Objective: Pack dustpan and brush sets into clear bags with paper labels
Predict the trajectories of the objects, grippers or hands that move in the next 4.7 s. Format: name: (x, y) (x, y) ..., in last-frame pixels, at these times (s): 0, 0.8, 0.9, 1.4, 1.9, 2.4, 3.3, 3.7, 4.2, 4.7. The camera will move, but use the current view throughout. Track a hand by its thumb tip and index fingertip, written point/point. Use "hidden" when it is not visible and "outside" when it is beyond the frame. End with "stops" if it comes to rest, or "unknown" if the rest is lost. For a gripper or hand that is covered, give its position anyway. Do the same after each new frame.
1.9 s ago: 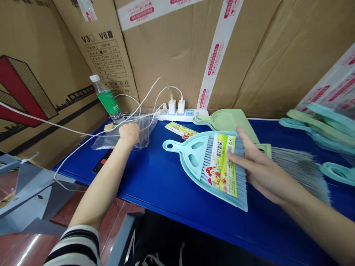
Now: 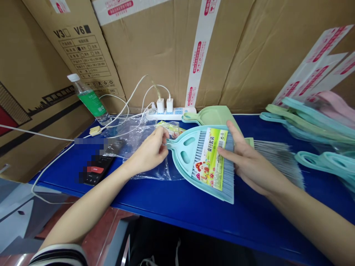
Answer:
light blue dustpan and brush set with paper label: (203, 157) (195, 158) (195, 158) (194, 162) (184, 161) (175, 158) (172, 159) (174, 162) (175, 163) (186, 161)
clear plastic bag: (153, 154) (174, 160) (173, 160) (177, 163) (177, 163) (179, 165) (178, 167) (179, 170) (180, 172) (189, 173)
left hand: (162, 149)/(167, 142) (152, 132)/(158, 132) (145, 135)/(149, 140) (153, 148)/(153, 150) (144, 144)/(148, 146) (137, 142)/(143, 144) (136, 140)/(146, 141) (141, 136)/(149, 133) (153, 143)/(153, 138) (174, 150)/(178, 140)
right hand: (211, 143)/(227, 122) (207, 146)/(220, 126) (208, 146)/(222, 126) (204, 150)/(214, 132) (204, 149)/(213, 135) (204, 152)/(214, 136) (213, 152)/(201, 144) (216, 151)/(206, 145) (215, 152)/(214, 160) (219, 186)/(229, 178)

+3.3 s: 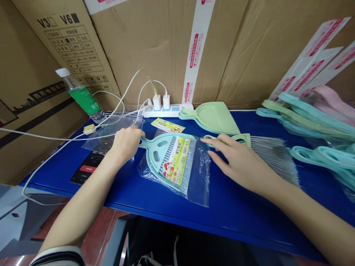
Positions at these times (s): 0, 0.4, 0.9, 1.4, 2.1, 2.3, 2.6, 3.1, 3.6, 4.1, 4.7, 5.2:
light blue dustpan and brush set with paper label: (169, 157) (171, 160) (172, 161) (182, 158) (186, 156) (186, 154) (187, 152) stops
clear plastic bag: (175, 165) (176, 168) (177, 170) (186, 171) (189, 168) (189, 166) (189, 163) stops
left hand: (132, 138)/(142, 139) (137, 134)/(145, 130) (149, 141)/(149, 136) (170, 148)/(175, 137) (167, 180)/(174, 179) (166, 176)/(170, 179) (168, 173)/(170, 176) (160, 170)/(172, 172) (169, 169)/(172, 170) (175, 171)/(173, 175) (169, 173)/(167, 175) (170, 172)/(167, 177)
right hand: (210, 148)/(198, 140) (213, 147)/(203, 142) (211, 149)/(211, 156) (216, 183)/(226, 174) (217, 177)/(216, 175) (218, 176)/(221, 177) (220, 177)/(224, 180) (213, 177)/(213, 176) (211, 168)/(212, 179) (209, 170)/(214, 180) (212, 174)/(214, 183) (222, 177)/(210, 181)

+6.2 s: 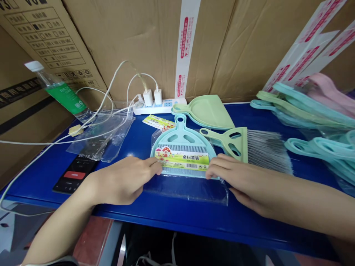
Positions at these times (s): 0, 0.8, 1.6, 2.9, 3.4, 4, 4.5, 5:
clear plastic bag: (185, 162) (185, 161) (184, 154) (184, 153) (184, 153) (184, 155) stops
left hand: (139, 179)/(156, 179) (146, 178)/(153, 181) (163, 164)/(158, 171) (155, 154)/(171, 155) (161, 159)/(177, 158) (143, 152)/(159, 157) (137, 153)/(155, 158) (140, 157)/(154, 162)

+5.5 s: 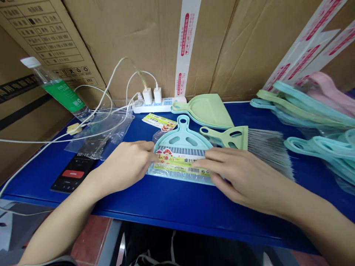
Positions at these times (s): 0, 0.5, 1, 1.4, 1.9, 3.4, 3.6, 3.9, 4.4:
left hand: (146, 157)/(154, 166) (165, 168)/(180, 164) (155, 162)/(170, 168) (144, 159)/(164, 166) (137, 156)/(155, 166) (147, 160)/(149, 173) (143, 159)/(143, 172) (147, 151)/(150, 160) (164, 168)/(166, 136)
right hand: (210, 165)/(196, 171) (192, 171)/(187, 172) (197, 168)/(196, 175) (205, 168)/(210, 178) (213, 163)/(225, 178) (209, 167)/(210, 175) (215, 168)/(215, 176) (219, 154)/(227, 166) (214, 155)/(209, 131)

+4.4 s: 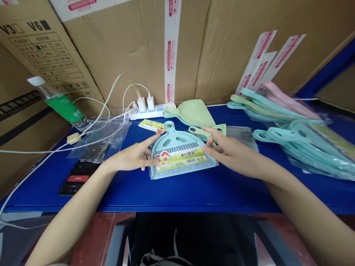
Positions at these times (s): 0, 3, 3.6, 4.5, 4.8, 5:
light blue dustpan and brush set with paper label: (179, 151) hidden (346, 147) stops
clear plastic bag: (181, 156) hidden outside stops
green brush with grey bristles: (226, 133) (226, 133) (226, 133) (226, 136) (230, 139) (232, 142)
left hand: (161, 163)/(161, 137) (182, 198)/(195, 206) (181, 199)/(194, 206) (191, 170)/(203, 172) (195, 135)/(206, 130) (197, 127)/(202, 125)

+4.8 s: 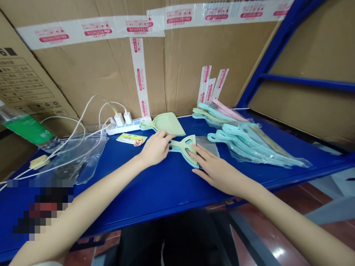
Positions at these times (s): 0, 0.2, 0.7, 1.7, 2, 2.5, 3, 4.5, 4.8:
green dustpan: (166, 123) (168, 123) (167, 127) (141, 174) (138, 172) (144, 176) (145, 177) (147, 181) (149, 182)
green brush with grey bristles: (194, 146) (196, 148) (197, 140) (152, 158) (144, 163) (146, 174) (149, 176) (147, 180) (149, 181)
light blue brush: (192, 160) (192, 160) (192, 160) (192, 160) (192, 160) (192, 160) (192, 160) (191, 152) (190, 149)
left hand: (167, 145)/(176, 139) (169, 138)/(173, 136) (166, 135)/(165, 138) (128, 183)/(129, 182) (110, 159)/(110, 172) (121, 167)/(123, 174) (125, 170)/(127, 173) (117, 170)/(125, 175) (120, 172)/(126, 177)
right hand: (190, 168)/(184, 154) (191, 164)/(189, 162) (198, 154)/(198, 159) (140, 185)/(143, 173) (131, 196)/(136, 181) (142, 190)/(135, 171) (146, 193)/(137, 170) (186, 161)/(175, 153) (183, 155)/(173, 148)

